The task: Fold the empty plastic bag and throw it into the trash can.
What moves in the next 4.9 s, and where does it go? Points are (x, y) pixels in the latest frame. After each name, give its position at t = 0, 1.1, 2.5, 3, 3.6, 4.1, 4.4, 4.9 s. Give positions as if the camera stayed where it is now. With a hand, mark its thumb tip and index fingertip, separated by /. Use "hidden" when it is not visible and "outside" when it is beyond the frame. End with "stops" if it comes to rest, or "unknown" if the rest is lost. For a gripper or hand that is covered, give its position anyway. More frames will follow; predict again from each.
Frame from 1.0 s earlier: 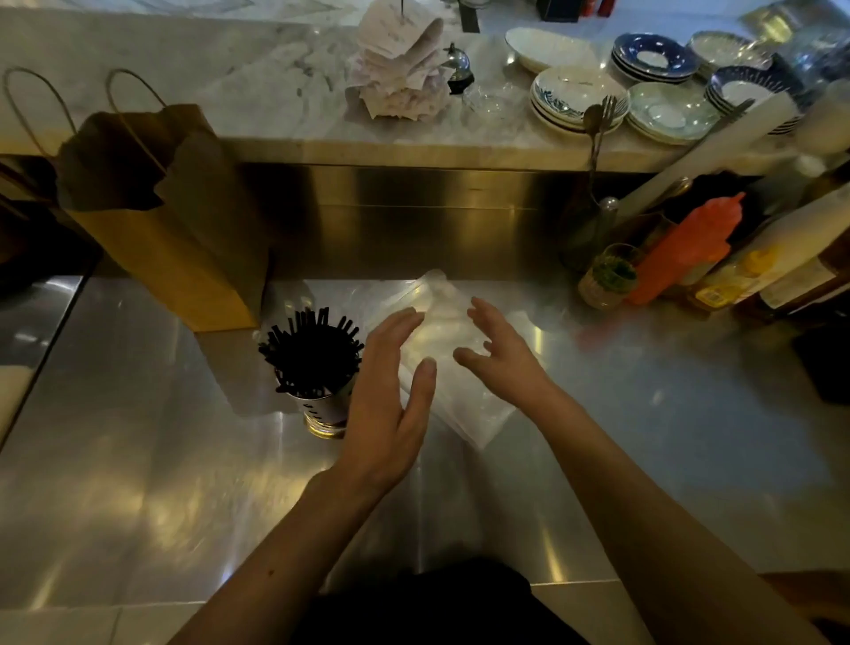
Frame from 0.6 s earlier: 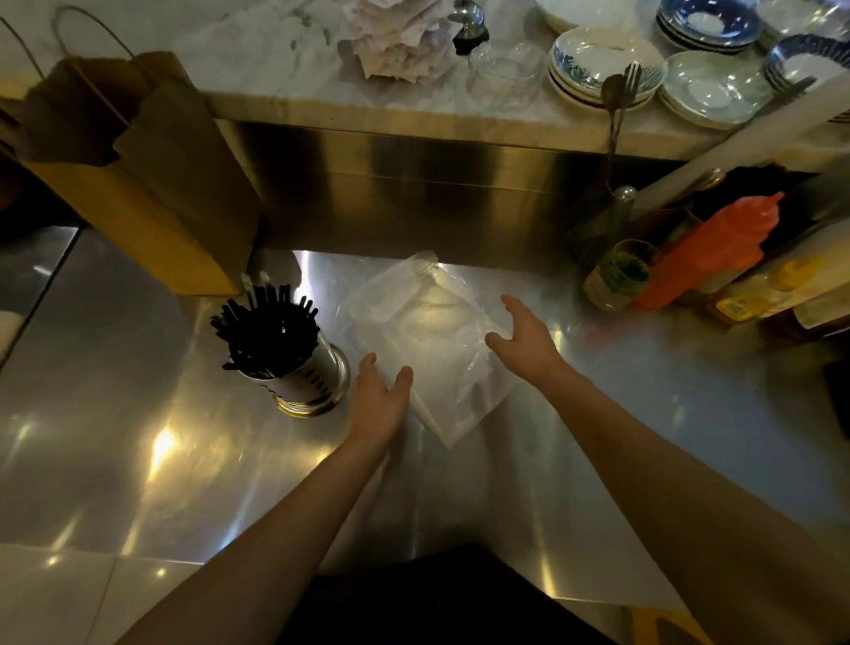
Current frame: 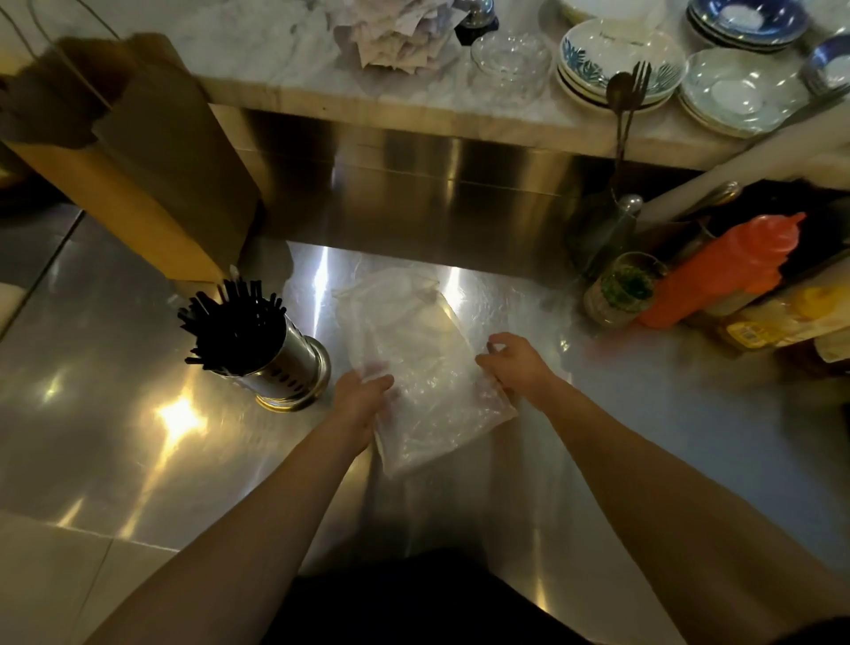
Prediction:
clear plastic bag: (422, 372) (260, 380) (279, 497) (173, 489) (183, 423) (159, 467) (150, 587) (112, 500)
left hand: (393, 381)/(391, 368) (156, 367)/(197, 350) (39, 398)/(65, 322) (60, 498)/(125, 453) (40, 421)/(92, 426) outside/(55, 424) outside outside
right hand: (479, 355)/(485, 342) (330, 387)/(326, 353) (432, 365)/(363, 443) (323, 286)/(291, 228) (200, 460)/(252, 342) (251, 485)/(209, 377) (288, 473)/(179, 526) (290, 429)/(125, 521)

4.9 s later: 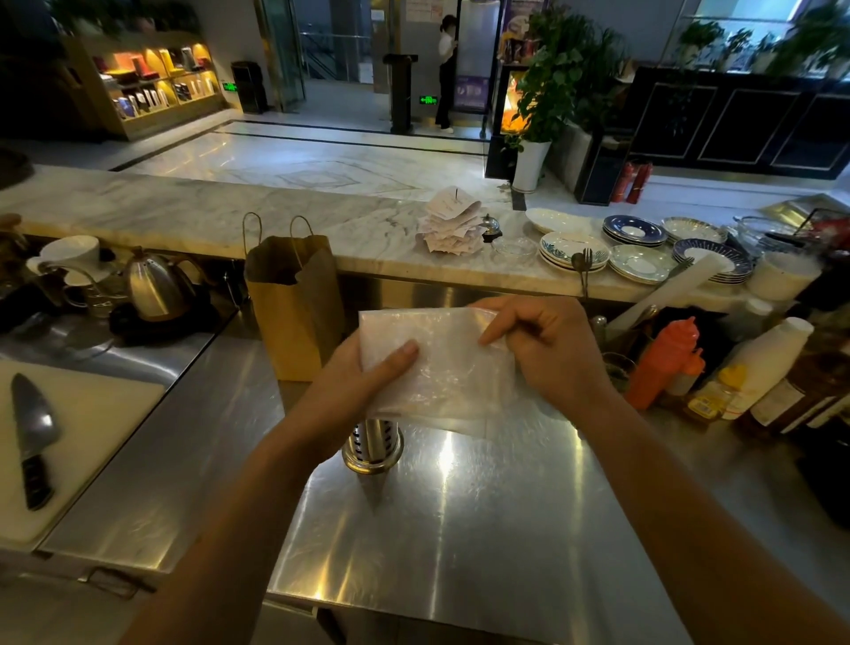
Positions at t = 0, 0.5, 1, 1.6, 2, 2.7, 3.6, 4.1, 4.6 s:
clear plastic bag: (438, 366) (427, 365) (427, 377) (369, 371) (285, 389) (7, 622) hidden hidden hidden
left hand: (402, 340)/(407, 325) (406, 352)/(396, 320) (393, 355)/(392, 334) (326, 339)/(325, 353) (236, 362)/(254, 374) outside unknown
right hand: (505, 334)/(478, 340) (459, 355)/(461, 326) (460, 372)/(459, 353) (377, 348)/(410, 327) (298, 372)/(333, 341) (69, 593)/(49, 543) unknown

